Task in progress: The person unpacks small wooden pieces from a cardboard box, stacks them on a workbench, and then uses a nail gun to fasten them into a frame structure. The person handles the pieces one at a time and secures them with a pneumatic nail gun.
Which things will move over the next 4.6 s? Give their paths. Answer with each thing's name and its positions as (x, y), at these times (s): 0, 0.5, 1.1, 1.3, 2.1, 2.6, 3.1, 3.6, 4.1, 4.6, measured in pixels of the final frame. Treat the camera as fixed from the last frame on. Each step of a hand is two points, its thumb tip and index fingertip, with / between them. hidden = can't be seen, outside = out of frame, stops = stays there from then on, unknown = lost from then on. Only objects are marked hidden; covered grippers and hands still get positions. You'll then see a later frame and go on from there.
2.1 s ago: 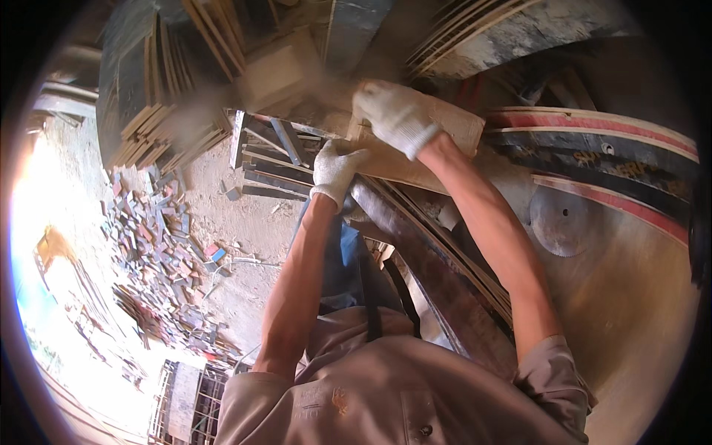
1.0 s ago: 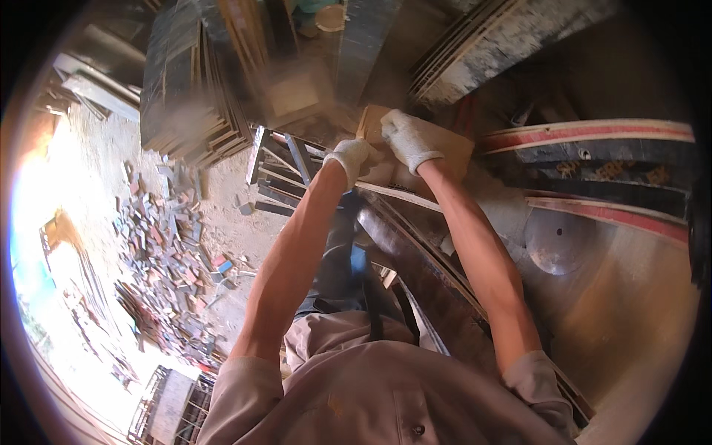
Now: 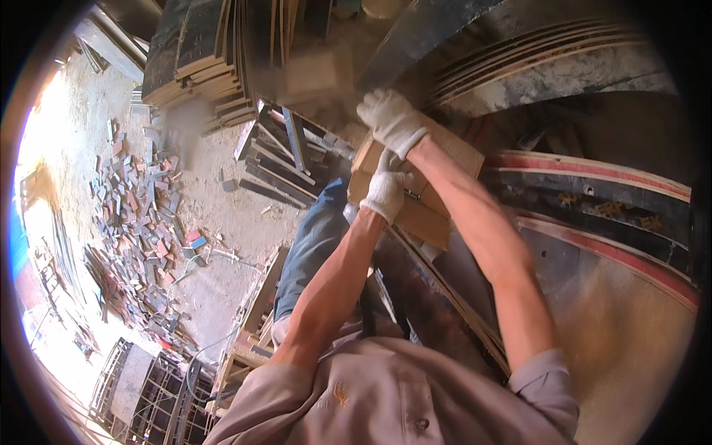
cardboard box of staples: (416, 180) (439, 167) (424, 170) (428, 159) (423, 160) (428, 162) (413, 162) (416, 165) (428, 160) (448, 193)
cardboard liner sheet: hidden hidden (479, 203) (479, 203) (479, 203) (479, 203) (479, 203) (479, 203) (461, 181) (480, 241)
left hand: (409, 176)/(399, 141) (422, 157)/(445, 128) (398, 160)/(434, 129) (406, 161)/(435, 132) (382, 144)/(383, 98) (354, 117)/(372, 93) (349, 183)/(367, 127) (354, 178)/(372, 129) (402, 151)/(421, 94) (436, 216)/(433, 153)
right hand: (372, 125)/(372, 125) (486, 171)/(487, 167) (413, 217)/(423, 217) (419, 198)/(440, 187) (462, 193)/(503, 184) (466, 193)/(478, 186) (418, 214)/(463, 189) (426, 208)/(458, 194) (423, 171)/(453, 179) (402, 204)/(411, 189)

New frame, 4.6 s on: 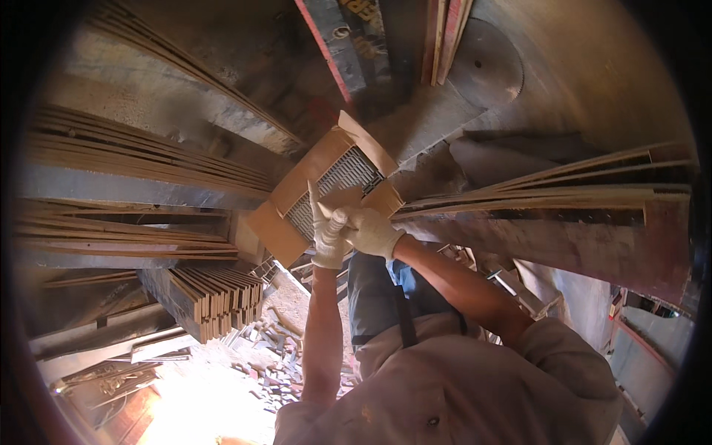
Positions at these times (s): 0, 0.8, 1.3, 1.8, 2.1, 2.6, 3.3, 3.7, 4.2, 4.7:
cardboard liner sheet: (343, 200) (287, 295) (276, 304) stops
left hand: (338, 215)/(312, 183) (284, 292)/(269, 295) (368, 210)/(357, 194) (385, 218)/(366, 199) (372, 212)/(354, 200) (377, 221)/(363, 206) (369, 227)/(360, 208) (348, 233)/(343, 225) (354, 225)/(352, 216) (352, 213)/(345, 205)
right hand: (341, 225)/(334, 212) (338, 219)/(336, 201) (344, 182)/(360, 151) (345, 186)/(359, 163) (359, 170)/(364, 151) (374, 188)/(367, 161) (368, 187)/(362, 179) (371, 208)/(367, 205) (367, 193)/(359, 181) (358, 172)/(371, 154)

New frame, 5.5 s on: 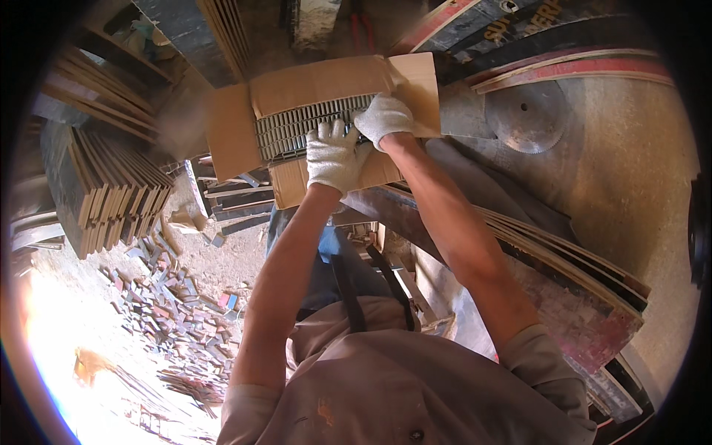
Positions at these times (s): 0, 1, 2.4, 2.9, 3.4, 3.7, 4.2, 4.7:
left hand: (365, 147)/(355, 127) (359, 151)/(347, 128) (350, 107)/(369, 85) (352, 107)/(364, 84) (339, 108)/(347, 87) (333, 114)/(343, 106) (331, 113)/(341, 101) (332, 106)/(327, 108)
right hand: (358, 114)/(377, 108) (349, 112)/(362, 104) (346, 113)/(370, 111) (340, 117)/(373, 108) (341, 116)/(373, 107) (342, 118)/(375, 107) (333, 112)/(377, 105) (343, 112)/(375, 106)

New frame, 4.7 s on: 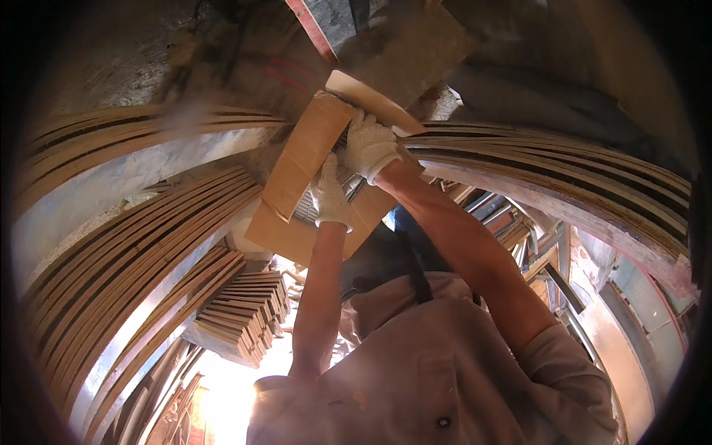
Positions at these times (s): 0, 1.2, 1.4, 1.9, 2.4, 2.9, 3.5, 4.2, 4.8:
bunch of metal staple strips: hidden hidden hidden (338, 157) (339, 156) (352, 171) (510, 269) (491, 295) (502, 291)
left hand: (330, 156)/(329, 152) (314, 151)/(314, 148) (315, 156)/(315, 152) (337, 152)/(330, 142) (338, 153)/(334, 143) (318, 161)/(329, 157) (464, 232)/(466, 217) (464, 278)/(468, 271) (478, 266)/(486, 262)
right hand: (343, 146)/(361, 117) (348, 145)/(361, 121) (343, 144)/(358, 114) (352, 134)/(361, 114) (347, 141)/(358, 114) (342, 171)/(358, 137) (436, 259)/(456, 242) (465, 275)/(458, 274) (482, 263)/(478, 265)

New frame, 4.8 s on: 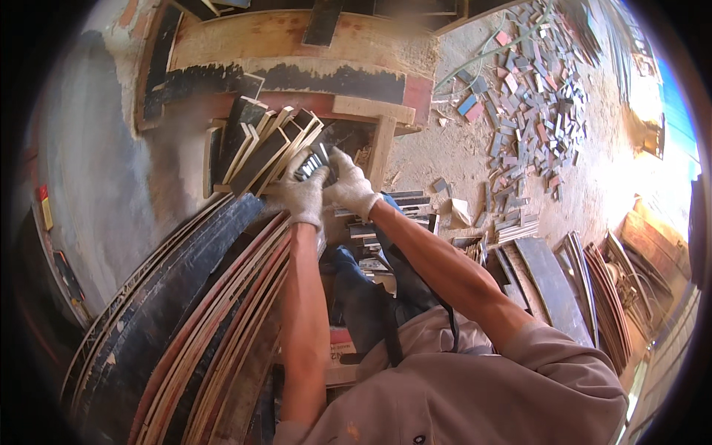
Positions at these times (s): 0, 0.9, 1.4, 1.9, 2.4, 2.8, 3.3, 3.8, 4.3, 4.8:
bunch of metal staple strips: (315, 164) (353, 157) (325, 172) stops
stack of short plywood pieces: (273, 150) (273, 150) (273, 150) (274, 159) (271, 157) (265, 165) (256, 170) (244, 167) (233, 169) (255, 159)
short dark plywood piece: hidden hidden hidden hidden (317, 131) (268, 101) (247, 119) (236, 128) (231, 110) (231, 110)
left hand: (325, 168)/(311, 149) (350, 167)/(328, 140) (294, 166)/(302, 160) (270, 168)/(299, 156) (269, 169)/(289, 149) (259, 167)/(284, 149) (263, 166)/(285, 145) (254, 157)/(281, 146) (240, 174)/(267, 150) (261, 160)/(291, 154)
right hand: (314, 191)/(326, 152) (362, 172)/(367, 157) (338, 125)/(344, 125) (324, 134)/(336, 129) (315, 125)/(320, 121) (265, 100)/(270, 72) (264, 119)/(251, 100) (250, 107)/(237, 107) (271, 110)/(279, 101) (311, 90)/(314, 78)

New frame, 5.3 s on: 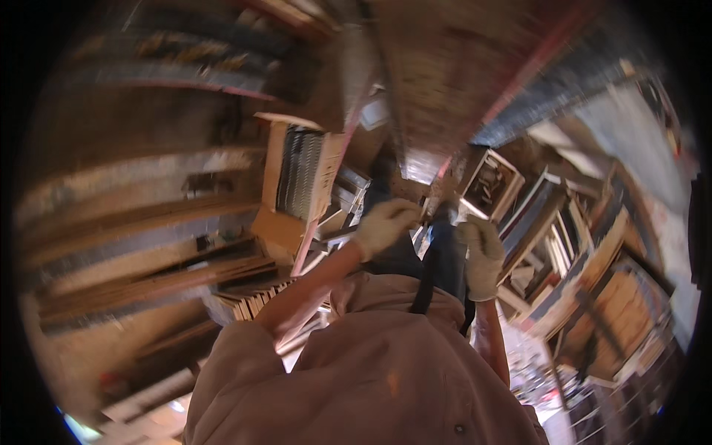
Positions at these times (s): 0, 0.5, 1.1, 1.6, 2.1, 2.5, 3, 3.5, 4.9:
bunch of metal staple strips: hidden hidden hidden hidden hidden (323, 151) (325, 154) (328, 152) (308, 167)
left hand: (415, 212)/(419, 211) (337, 195)/(336, 189) (304, 195)/(296, 186) (297, 179)/(287, 171) (311, 173)/(306, 162) (323, 155)/(316, 153) (330, 160)/(324, 155) (330, 159)/(325, 156) (294, 167)/(312, 156)
right hand: (470, 227)/(467, 220) (314, 157)/(316, 145) (320, 169)/(321, 151) (323, 165)/(325, 138) (326, 152)/(325, 136) (332, 151)/(327, 135) (323, 154)/(323, 131) (323, 154)/(325, 132) (316, 188)/(308, 168)

